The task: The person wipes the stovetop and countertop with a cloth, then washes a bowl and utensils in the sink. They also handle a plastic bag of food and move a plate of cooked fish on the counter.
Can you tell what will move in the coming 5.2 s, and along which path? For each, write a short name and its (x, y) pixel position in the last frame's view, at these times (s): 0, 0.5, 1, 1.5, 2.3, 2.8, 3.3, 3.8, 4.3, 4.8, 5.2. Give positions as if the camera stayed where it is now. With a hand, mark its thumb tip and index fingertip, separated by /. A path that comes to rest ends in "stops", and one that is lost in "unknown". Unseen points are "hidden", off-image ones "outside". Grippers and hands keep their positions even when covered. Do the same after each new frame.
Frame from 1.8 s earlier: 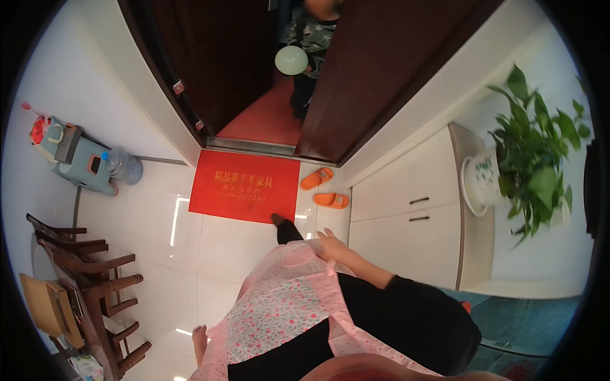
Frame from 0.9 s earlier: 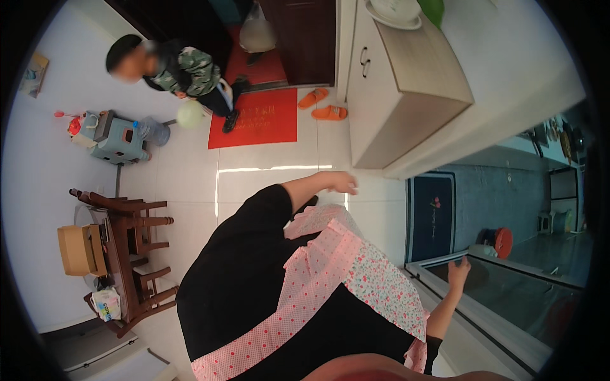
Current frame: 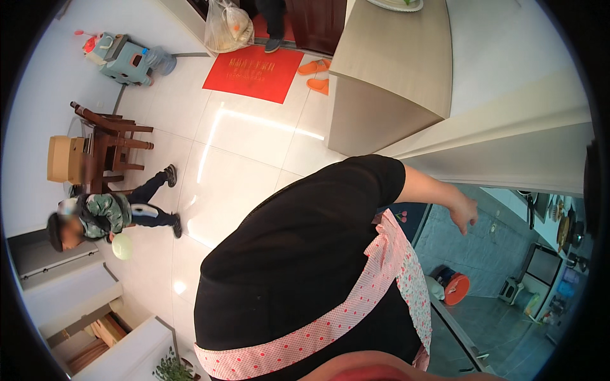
black wok: (527, 194) (527, 194) (527, 194) (527, 194) (527, 194) (505, 163) (525, 184) (554, 215) (561, 299) (568, 279) (572, 260)
left hand: (462, 237)/(470, 225) (477, 216)/(481, 202) (497, 218)/(502, 200) (475, 181)/(481, 164) (431, 107)/(425, 96) (380, 142)/(374, 129) (350, 148)/(343, 135) (406, 65)/(400, 52) (538, 126)/(539, 113) (562, 198)/(567, 191) (571, 231)/(576, 226)
right hand: (418, 306)/(422, 304) (444, 234)/(446, 230) (450, 242)/(451, 237) (409, 294)/(410, 291) (477, 237)/(475, 236) (475, 206)/(468, 207) (468, 217)/(470, 214) (483, 239)/(485, 230) (525, 292)/(526, 285) (548, 286)/(548, 283) (555, 262)/(555, 258)

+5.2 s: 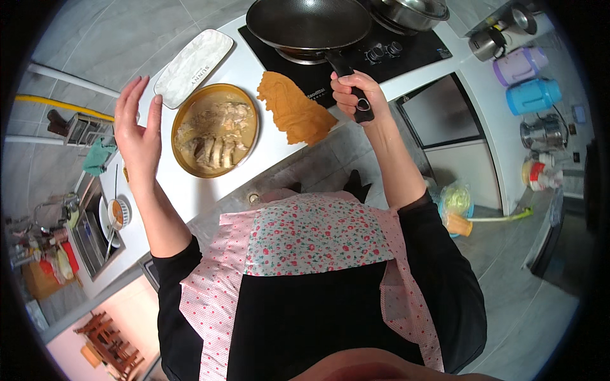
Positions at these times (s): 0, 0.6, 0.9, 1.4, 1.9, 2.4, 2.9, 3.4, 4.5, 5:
black wok: (309, 22) (315, 25) (310, 28) (310, 23) (310, 23) (296, 11) (276, 14) (268, 15) (275, 36) (316, 32)
orange cloth: (295, 111) (289, 114) (270, 124) (246, 135) (238, 132) (311, 123) (311, 123) (311, 123) (311, 123) (270, 109)
stove knob: (376, 52) (376, 52) (376, 52) (347, 61) (327, 62) (298, 56) (291, 54) (288, 55) (379, 56) (379, 56)
left hand: (155, 97)/(145, 79) (284, 136)/(276, 119) (270, 127)/(258, 107) (243, 156)/(240, 141) (232, 155)/(226, 140) (286, 85)/(281, 90) (265, 94)/(260, 93) (263, 94)/(259, 93) (272, 122)/(271, 123) (275, 128)/(269, 113)
right hand: (339, 79)/(334, 77) (318, 84)/(311, 84) (324, 78)/(312, 92) (341, 63)/(339, 64) (319, 69)/(316, 70) (290, 70)/(289, 69) (284, 63)/(280, 50) (281, 66)/(277, 53) (301, 80)/(284, 101) (359, 93)/(341, 94)

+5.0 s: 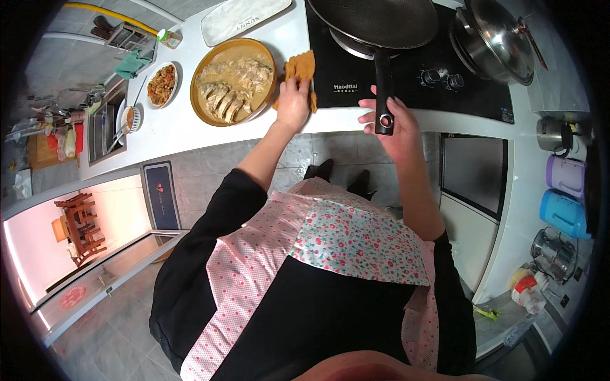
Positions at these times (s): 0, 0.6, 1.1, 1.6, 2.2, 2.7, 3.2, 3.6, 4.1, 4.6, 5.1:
black wok: (374, 21) (363, 20) (351, 9) stops
orange cloth: (299, 74) (320, 54) (386, 75) (373, 66) (401, 36) outside outside (411, 35) (403, 23) (426, 54) (437, 90)
left hand: (305, 94)/(306, 78) (324, 76)/(326, 60) (378, 77)/(383, 63) (340, 63)/(351, 54) (393, 36)/(380, 18) outside outside (390, 40)/(390, 21) (391, 23)/(388, 16) (430, 81)/(425, 74) (414, 107)/(416, 90)
right hand: (391, 98)/(375, 91) (396, 131)/(380, 118) (409, 166)/(395, 154) (428, 204)/(418, 194) (429, 198)/(417, 189) (433, 213)/(419, 203) (427, 216)/(415, 206) (428, 218)/(417, 208) (430, 216)/(421, 209) (430, 205)/(421, 196) (429, 208)/(422, 199)

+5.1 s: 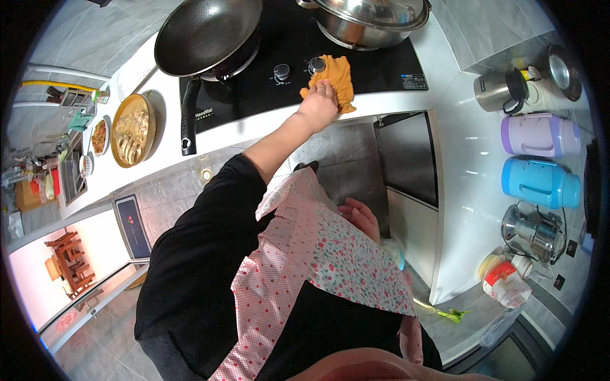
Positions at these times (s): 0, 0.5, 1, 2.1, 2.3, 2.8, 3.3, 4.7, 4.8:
orange cloth: (332, 81) (301, 70) (295, 45) (297, 108) (245, 119) (265, 62) (272, 85) (189, 115) (205, 115)
left hand: (327, 106)/(328, 87) (311, 83)/(293, 57) (291, 62)/(291, 58) (303, 124)/(302, 105) (247, 127)/(243, 113) (261, 75)/(264, 61) (279, 98)/(274, 93) (202, 119)/(191, 107) (211, 120)/(206, 103)
right hand: (356, 210)/(349, 202) (357, 205)/(351, 196) (354, 212)/(348, 203) (350, 209)/(343, 201) (356, 208)/(350, 199) (358, 219)/(351, 212) (355, 215)/(348, 208) (397, 207)/(395, 203) (396, 215)/(395, 212)

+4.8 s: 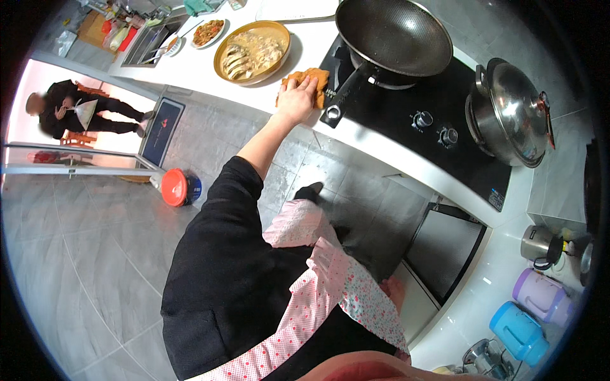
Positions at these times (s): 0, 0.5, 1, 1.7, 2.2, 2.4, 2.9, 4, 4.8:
orange cloth: (306, 86) (337, 43) (320, 96) (376, 127) (474, 182) (450, 171) (303, 111) (235, 77) (351, 145)
cabinet door with black-framed back: (443, 252) (443, 252) (443, 252) (443, 252) (443, 252) (443, 252) (443, 252) (438, 237) (426, 183)
left hand: (308, 93)/(314, 77) (354, 44)/(354, 38) (317, 105)/(326, 93) (375, 141)/(387, 132) (467, 201)/(478, 200) (442, 185)/(457, 185) (300, 126)/(314, 113) (235, 77)/(239, 65) (348, 141)/(361, 132)
right hand: (390, 280)/(391, 278) (360, 282)/(364, 277) (350, 264)/(355, 260) (359, 275)/(363, 272) (418, 290)/(420, 291) (419, 289)/(422, 285) (440, 289)/(440, 289) (415, 275)/(416, 281) (382, 174)/(391, 171)

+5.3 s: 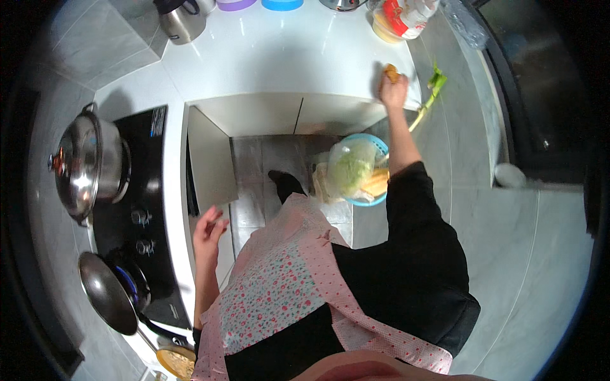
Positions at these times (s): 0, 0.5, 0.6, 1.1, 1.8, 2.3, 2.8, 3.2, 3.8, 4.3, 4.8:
orange cloth: (391, 73) (250, 79) (332, 49) (186, 100) (182, 98) (171, 112) (164, 159) (179, 193) (208, 255) (243, 379) outside
left hand: (221, 222)/(214, 208) (211, 198)/(211, 191) (201, 226)/(201, 222) (248, 278)/(242, 272) (283, 298)/(278, 297) (289, 302)/(284, 302) (314, 346)/(311, 345) (331, 336)/(328, 335) outside outside outside
right hand: (383, 76)/(395, 72) (260, 91)/(260, 85) (328, 58)/(333, 49) (195, 104)/(181, 91) (162, 94)/(166, 94) (164, 120)/(160, 110) (158, 172)/(151, 160) (185, 207)/(173, 193) (219, 264)/(202, 261) (246, 379)/(242, 376) outside

